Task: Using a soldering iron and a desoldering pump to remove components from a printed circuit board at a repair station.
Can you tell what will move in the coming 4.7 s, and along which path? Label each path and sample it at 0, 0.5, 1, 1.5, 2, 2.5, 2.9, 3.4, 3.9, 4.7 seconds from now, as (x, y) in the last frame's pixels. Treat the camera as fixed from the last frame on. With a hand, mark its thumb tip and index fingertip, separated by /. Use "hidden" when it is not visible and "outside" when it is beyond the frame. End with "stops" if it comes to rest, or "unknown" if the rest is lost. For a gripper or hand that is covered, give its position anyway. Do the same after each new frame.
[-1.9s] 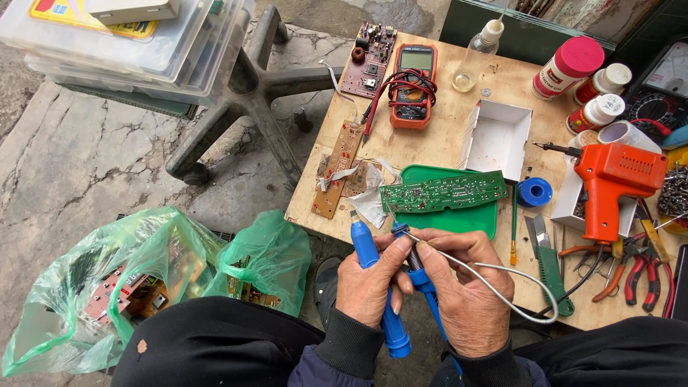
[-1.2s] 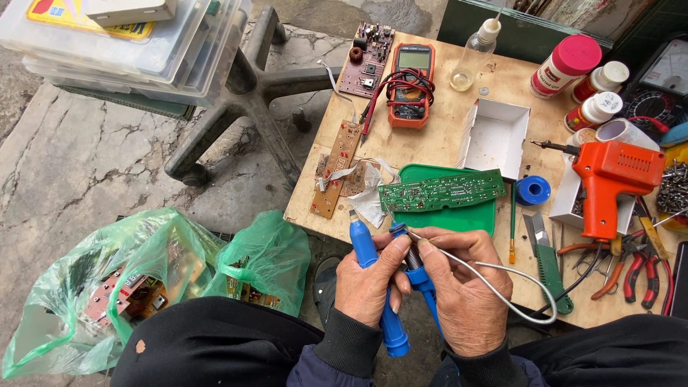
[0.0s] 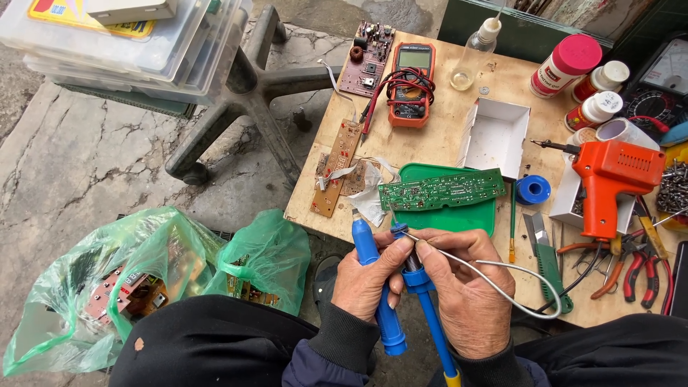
blue desoldering pump plunger with spring: (418, 282) (421, 287) (418, 296) (413, 297) (409, 294) (420, 294) (417, 296) (429, 292) stops
bent silver wire: (503, 285) (505, 278) (507, 256) (507, 255) (499, 251) (506, 253) (497, 254) (515, 249) stops
left hand: (407, 241)/(402, 242) (413, 245)/(403, 255) (422, 259)/(397, 266) (427, 262)/(395, 267) (427, 259)/(417, 253) (427, 255)/(419, 265) (424, 256)/(418, 255) (415, 252)/(424, 257) (416, 251)/(418, 259) (416, 249)/(414, 260)
right hand: (423, 248)/(434, 247) (427, 250)/(438, 249) (430, 253)/(435, 252) (435, 252)/(443, 251) (431, 250)/(439, 248) (433, 249)/(442, 248) (424, 252)/(432, 250) (440, 242)/(451, 240) stops

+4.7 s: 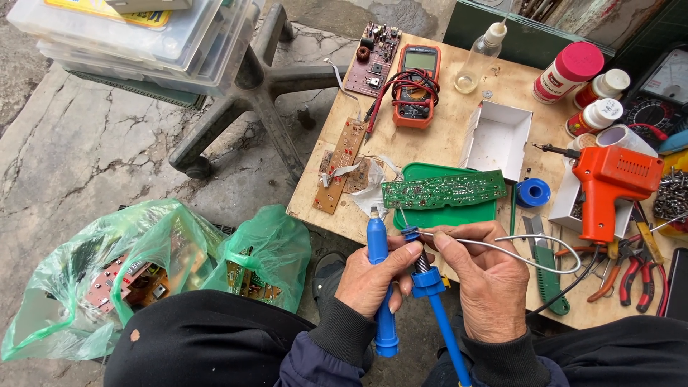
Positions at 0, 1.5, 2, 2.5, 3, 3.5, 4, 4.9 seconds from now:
blue desoldering pump barrel: (381, 283) (370, 271) (369, 273) (371, 269) (334, 242) (345, 214) (345, 239) (342, 238)
blue desoldering pump plunger with spring: (428, 284) (404, 259) (401, 256) (408, 246) (415, 221) (422, 229) (406, 232) (397, 236)
bent silver wire: (514, 249) (594, 236) (571, 196) hidden hidden hidden hidden hidden
left hand: (419, 244)/(416, 256) (403, 229)/(392, 234) (392, 223)/(386, 232) (388, 221)/(387, 215) (346, 204)/(345, 203) (365, 196)/(357, 196) (372, 198)/(373, 223) (362, 202)/(363, 196)
right hand: (440, 237)/(452, 236) (524, 221)/(535, 229) (536, 207)/(542, 217) (445, 256)/(447, 242) (426, 257)/(422, 243) (430, 257)/(428, 247) (419, 267)/(422, 243) (418, 247)/(406, 222)

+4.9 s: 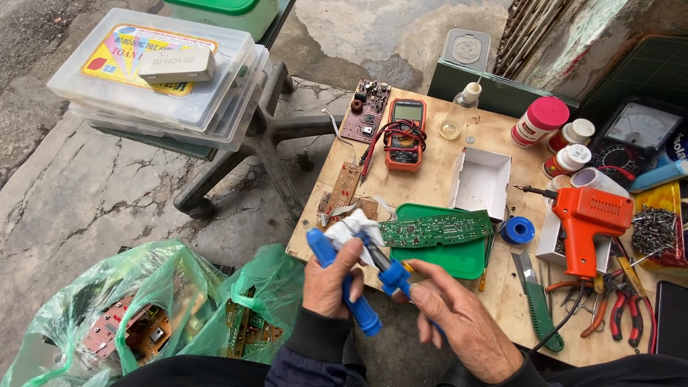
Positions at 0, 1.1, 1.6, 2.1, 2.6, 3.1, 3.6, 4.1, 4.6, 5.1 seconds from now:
blue desoldering pump barrel: (342, 279) (363, 295) (363, 294) (371, 298) (378, 303) (371, 298) (374, 300) (376, 300) (377, 301) (384, 307)
blue desoldering pump plunger with spring: (393, 277) (415, 321) (413, 308) (408, 321) (415, 323) (413, 311) (415, 315) (414, 315) (412, 316) (420, 316)
crumpled white tissue: (355, 232) (385, 265) (385, 261) (393, 263) (394, 262) (380, 254) (386, 257) (386, 254) stops
left hand: (361, 245)/(361, 238) (401, 279)/(390, 289) (401, 273)/(389, 278) (403, 270)/(394, 286) (399, 259)/(400, 277) (392, 250)/(395, 268) (396, 254)/(396, 274) (399, 261)/(407, 270) (398, 253)/(396, 276) (395, 254)/(415, 249)
right hand: (413, 288)/(402, 264) (392, 249)/(399, 256) (392, 244)/(405, 249) (392, 245)/(403, 253) (398, 242)/(397, 246) (399, 242)/(398, 250) (401, 241)/(406, 255) (402, 236)/(410, 256) (402, 235)/(400, 241) (407, 227)/(405, 242)

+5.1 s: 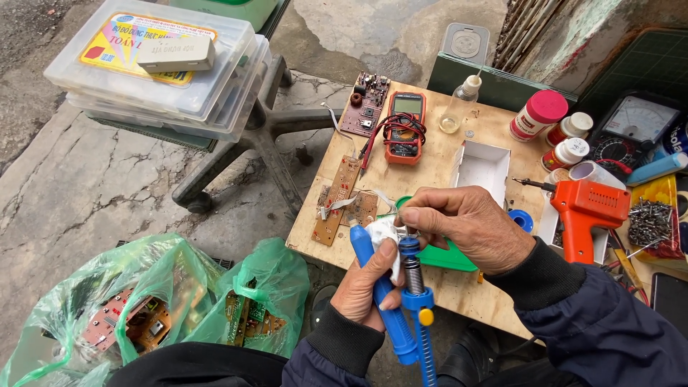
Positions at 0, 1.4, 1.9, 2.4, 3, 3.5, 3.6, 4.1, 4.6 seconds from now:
blue desoldering pump barrel: (383, 293) (386, 251) (377, 204) (386, 221) (398, 242) (379, 266) (386, 267) (397, 279) (399, 281)
blue desoldering pump plunger with spring: (418, 301) (431, 197) (389, 176) (401, 197) (417, 225) (396, 245) (402, 245) (413, 256) (414, 259)
crumpled white tissue: (386, 239) (393, 202) (418, 202) (416, 213) (412, 227) (389, 248) (401, 261) (427, 290) (428, 292)
clear bottle with needle nozzle: (460, 106) (460, 106) (460, 106) (454, 112) (592, 132) (649, 206) (648, 205) (619, 199) (609, 199)
left hand: (393, 242)/(413, 237) (412, 210)/(397, 241) (405, 186)/(397, 212) unknown
right hand: (405, 214)/(403, 230) (451, 218)/(450, 195) (487, 134)/(463, 142) (471, 100)/(442, 109) (608, 125)/(580, 125) (669, 202)/outside (659, 201)/(684, 173) (613, 193)/(652, 163) (599, 196)/(620, 174)

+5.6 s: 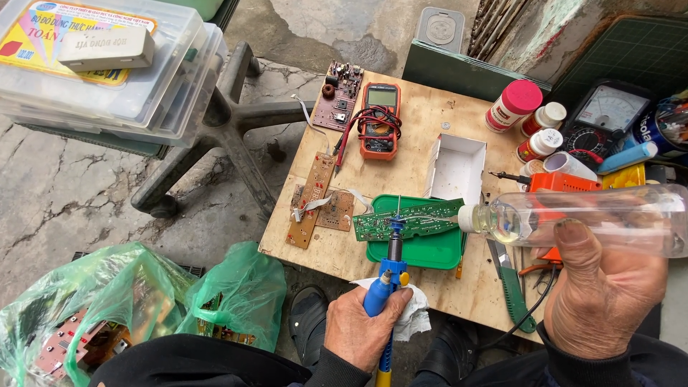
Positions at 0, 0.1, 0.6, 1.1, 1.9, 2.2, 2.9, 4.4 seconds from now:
blue desoldering pump barrel: (377, 295) (377, 295) (374, 295) (371, 296) (371, 318) (370, 309) (367, 304) (359, 320)
crumpled white tissue: (406, 309) (406, 309) (411, 313) (419, 317) (429, 318) (416, 306) (402, 296) (413, 298)
clear bottle with needle nozzle: (581, 219) (580, 219) (583, 219) (590, 218) (604, 214) (618, 217) (626, 219) (639, 213)
left hand: (407, 291)/(374, 324) (407, 290)/(374, 324) (407, 290)/(376, 323) (406, 291)/(387, 320) (408, 301)/(389, 333) (404, 304)/(400, 311) (401, 299)/(389, 287) (394, 292)/(392, 294)
right hand: (565, 217)/(607, 194) (566, 217)/(602, 197) (570, 216)/(618, 193) (575, 219)/(563, 219) (616, 209)/(608, 191) (618, 216)/(607, 194) (627, 217)/(625, 184) (651, 210)/(628, 197)

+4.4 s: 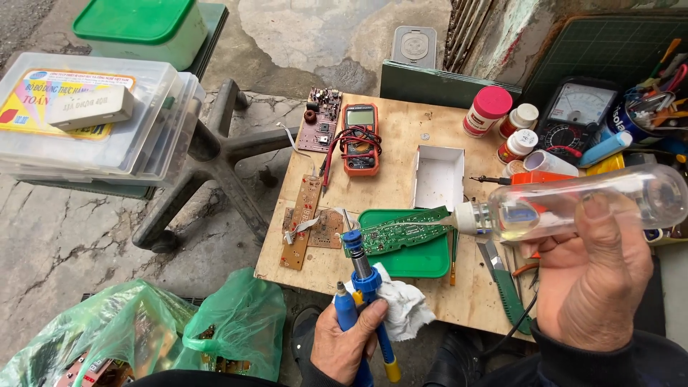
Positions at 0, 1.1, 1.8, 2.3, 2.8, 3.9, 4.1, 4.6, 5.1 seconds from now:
blue desoldering pump barrel: (351, 333) (346, 335) (349, 338) (347, 339) (347, 339) hidden hidden hidden (344, 238)
blue desoldering pump plunger with spring: (368, 284) (362, 285) (363, 290) (362, 289) (361, 290) hidden hidden hidden (362, 214)
crumpled white tissue: (402, 306) (405, 327) (406, 333) (403, 334) (402, 334) hidden hidden hidden (402, 227)
clear bottle with needle nozzle: (575, 205) (535, 201) (514, 204) (520, 206) (524, 205) (494, 208) (477, 176) (454, 108) (464, 99)
left hand: (382, 303)/(382, 304) (369, 306)/(361, 360) (369, 314)/(364, 357) (366, 315)/(376, 343) (365, 315)/(374, 341) unknown
right hand: (589, 201)/(577, 190) (533, 195)/(542, 181) (518, 201)/(527, 182) (521, 203)/(529, 185) (522, 202)/(532, 186) (511, 197)/(500, 197) (502, 158)/(473, 167) (466, 102)/(443, 108) (485, 104)/(475, 114)

